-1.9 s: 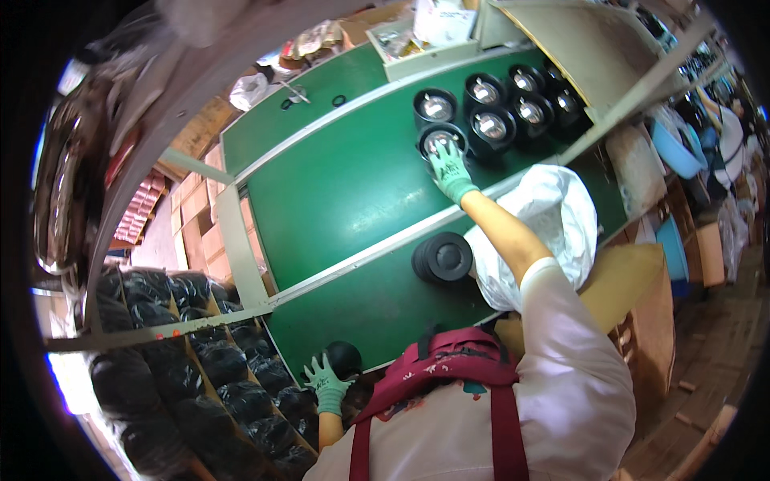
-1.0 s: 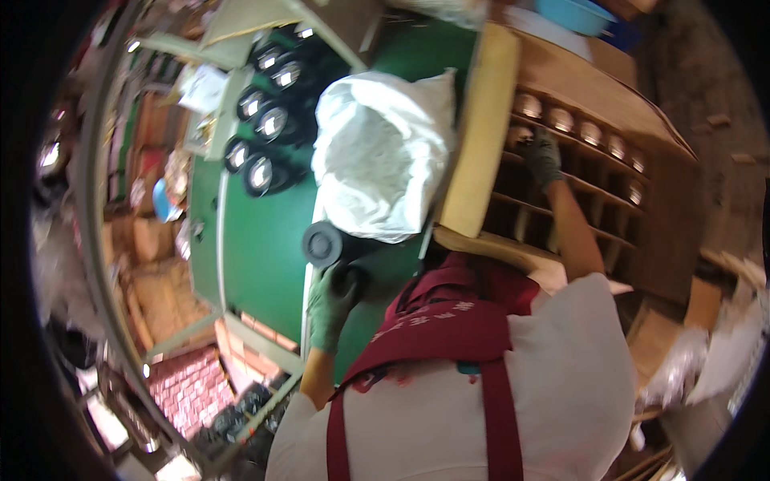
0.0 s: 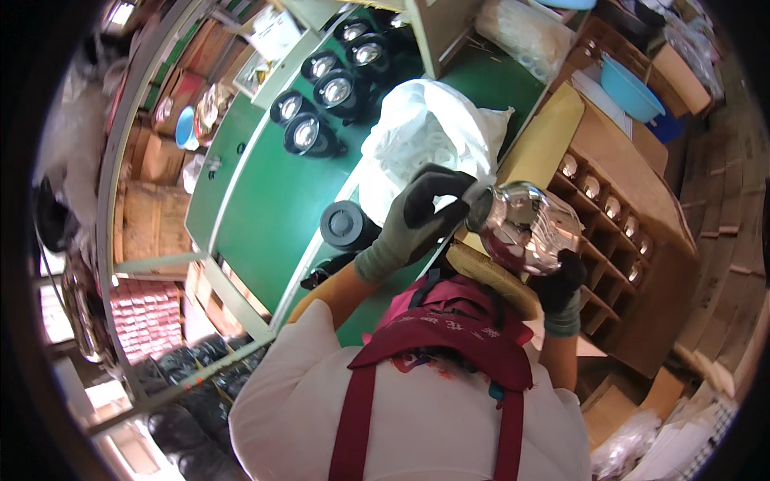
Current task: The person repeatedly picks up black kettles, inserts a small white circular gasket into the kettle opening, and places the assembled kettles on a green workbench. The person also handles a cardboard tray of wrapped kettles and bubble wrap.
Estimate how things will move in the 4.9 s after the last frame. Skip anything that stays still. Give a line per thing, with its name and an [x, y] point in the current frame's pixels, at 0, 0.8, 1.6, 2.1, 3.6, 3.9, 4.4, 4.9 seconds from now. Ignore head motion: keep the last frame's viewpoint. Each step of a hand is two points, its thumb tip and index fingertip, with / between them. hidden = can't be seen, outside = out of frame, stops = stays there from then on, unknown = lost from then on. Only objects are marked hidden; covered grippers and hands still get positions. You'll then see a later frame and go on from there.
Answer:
black kettle: [327, 272] [327, 272] [300, 280] [344, 279] [277, 155] [277, 155] hidden hidden
silver glass liner: [526, 226] [414, 219] [394, 242] hidden hidden hidden hidden hidden
white ring gasket: [478, 204] [330, 230] [354, 241] hidden hidden hidden hidden hidden
left hand: [464, 210]/[465, 187] [343, 265]/[324, 217] [274, 300]/[272, 278] [303, 296]/[295, 259] [352, 328]/[337, 325] [344, 417]/[314, 428] outside outside
right hand: [549, 255]/[551, 228] [432, 248]/[443, 211] [422, 242]/[407, 223] [380, 273]/[367, 242] [304, 232]/[293, 235] [311, 290]/[302, 298] outside outside

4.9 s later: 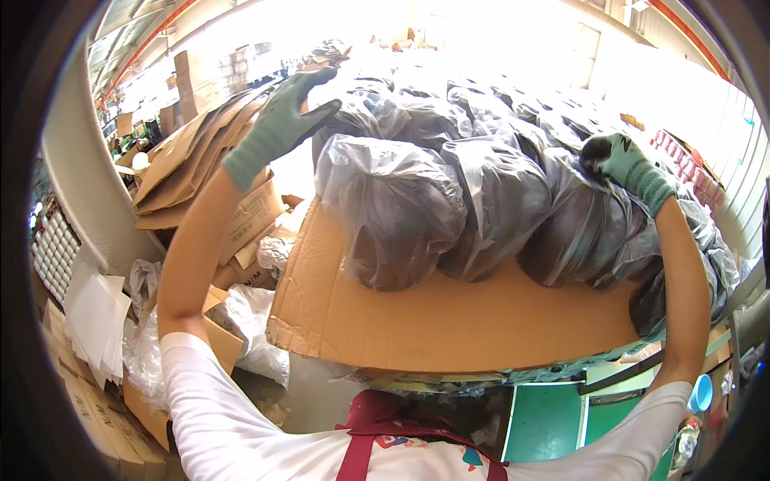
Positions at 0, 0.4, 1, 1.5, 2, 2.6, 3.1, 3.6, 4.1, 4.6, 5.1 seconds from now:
bunch of clear plastic bags: [355, 111] [349, 94] [400, 97] [435, 129] [392, 90] [469, 121] [485, 97] [404, 41] [526, 127] [570, 115] [562, 116]
left hand: [333, 104]/[330, 70] [328, 47]/[335, 32] [413, 46]/[407, 36] [407, 148]/[427, 138] [381, 15]/outside [442, 106]/[441, 80] [504, 15]/outside outside [568, 132]/[559, 98] [583, 69]/[570, 49] [552, 61]/[538, 46]
right hand: [595, 159]/[599, 133] [562, 149]/[555, 134] [520, 110]/[516, 92] [567, 107]/[562, 102] [575, 127]/[577, 123] [554, 108]/[541, 104] [564, 34]/[555, 16] [644, 201]/[638, 187] [630, 134]/[626, 121] [652, 153]/[659, 133] [637, 156]/[634, 147]

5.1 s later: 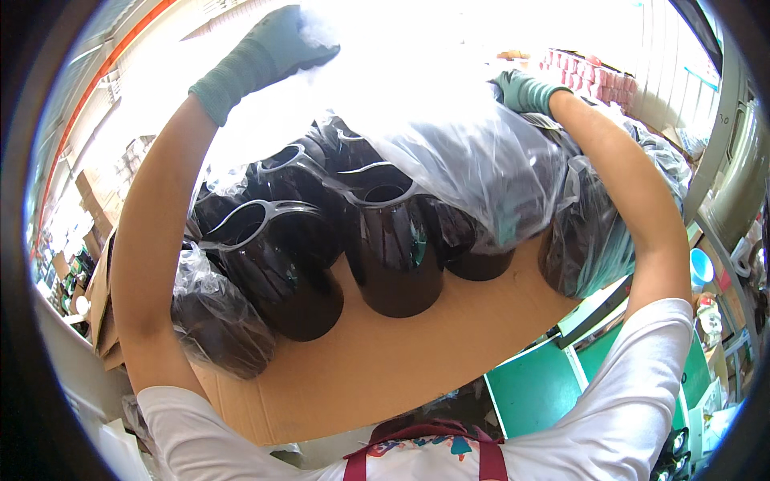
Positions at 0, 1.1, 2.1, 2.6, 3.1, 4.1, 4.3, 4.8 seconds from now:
bunch of clear plastic bags: [361, 102] [316, 73] [504, 122] [416, 75] [353, 74] [435, 91] [452, 92] [497, 119]
left hand: [321, 50]/[305, 43] [266, 24]/[248, 10] [545, 58]/[539, 40] outside outside outside outside outside
right hand: [498, 90]/[494, 82] [589, 141]/[583, 120] [579, 48]/[574, 35] [678, 183]/[672, 165] [643, 185]/[631, 186] [626, 100]/[623, 93] [623, 57]/[624, 46] outside

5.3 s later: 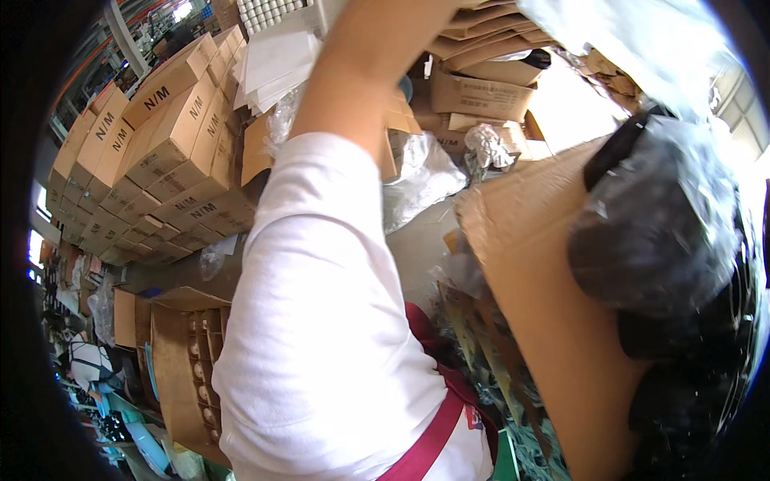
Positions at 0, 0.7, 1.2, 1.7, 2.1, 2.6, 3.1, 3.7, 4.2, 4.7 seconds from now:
bunch of clear plastic bags: [638, 48] [338, 127] [336, 118] [332, 144] [331, 150] [329, 141] [326, 106] stops
clear plastic bag: [656, 216] [656, 216] [656, 216] [656, 216] [656, 216] [656, 216] [656, 216] [656, 216] [698, 214] [483, 45]
left hand: outside [320, 123]/[323, 129] [333, 147]/[337, 153] [324, 163]/[328, 165] [336, 165]/[337, 168] [327, 175]/[325, 170] [288, 130]/[287, 124] [548, 83]/[574, 59] unknown
right hand: [620, 164]/[636, 125] [428, 101]/[447, 67] [330, 160]/[325, 127] [341, 169]/[343, 158] [350, 171]/[352, 165] [341, 157]/[346, 156] [357, 132]/[364, 130] [683, 269]/[754, 267] unknown

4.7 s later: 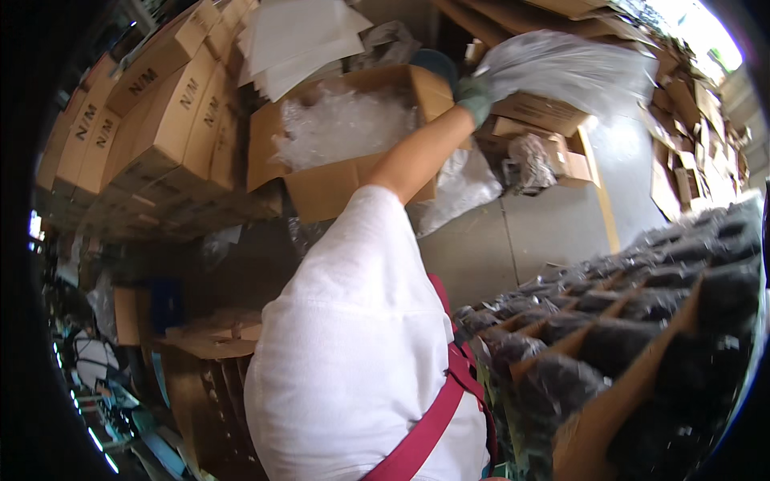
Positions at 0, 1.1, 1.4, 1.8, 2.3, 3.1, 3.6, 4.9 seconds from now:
bunch of black kettles: [711, 362] [711, 362] [711, 362] [698, 371] [681, 420] outside outside outside
bunch of black kettles: hidden [645, 454] [645, 439] [641, 442] outside outside outside outside
left hand: [498, 68]/[492, 60] [604, 144]/[626, 132] unknown

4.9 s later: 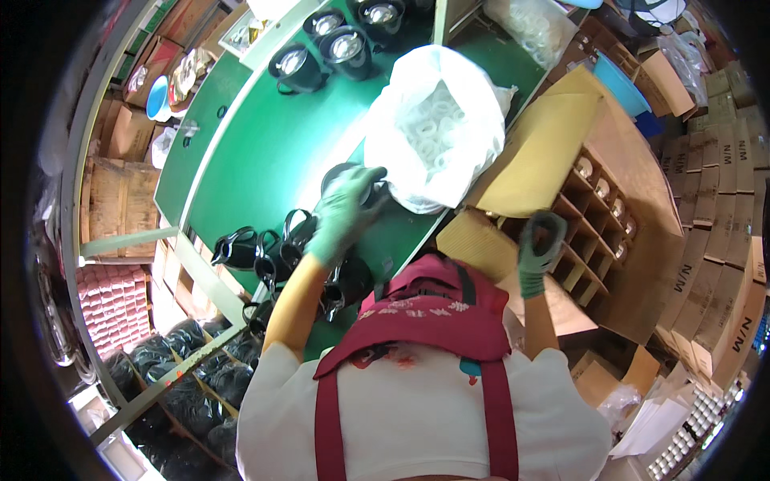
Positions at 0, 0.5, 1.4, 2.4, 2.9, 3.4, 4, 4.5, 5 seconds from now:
silver glass liner: hidden hidden hidden hidden [527, 252] [466, 235] [424, 225] [404, 221] [396, 209]
white ring gasket: hidden hidden hidden hidden [427, 142] [405, 233] [395, 211] [389, 197] [370, 200]
left hand: [376, 195]/[375, 176] [441, 171]/[440, 160] [442, 168]/[447, 155] [439, 155]/[438, 146] [435, 141]/[437, 130] [405, 225]/[408, 197] [383, 269]/[349, 215] [305, 246]/[296, 227] [285, 263]/[269, 250]
right hand: [532, 225]/[540, 219] [533, 244]/[530, 244] [481, 215]/[481, 201] [488, 221]/[495, 195] [529, 270]/[547, 246] [475, 276]/[483, 256] [411, 270]/[425, 242] [439, 223]/[405, 205] [402, 215]/[383, 198]

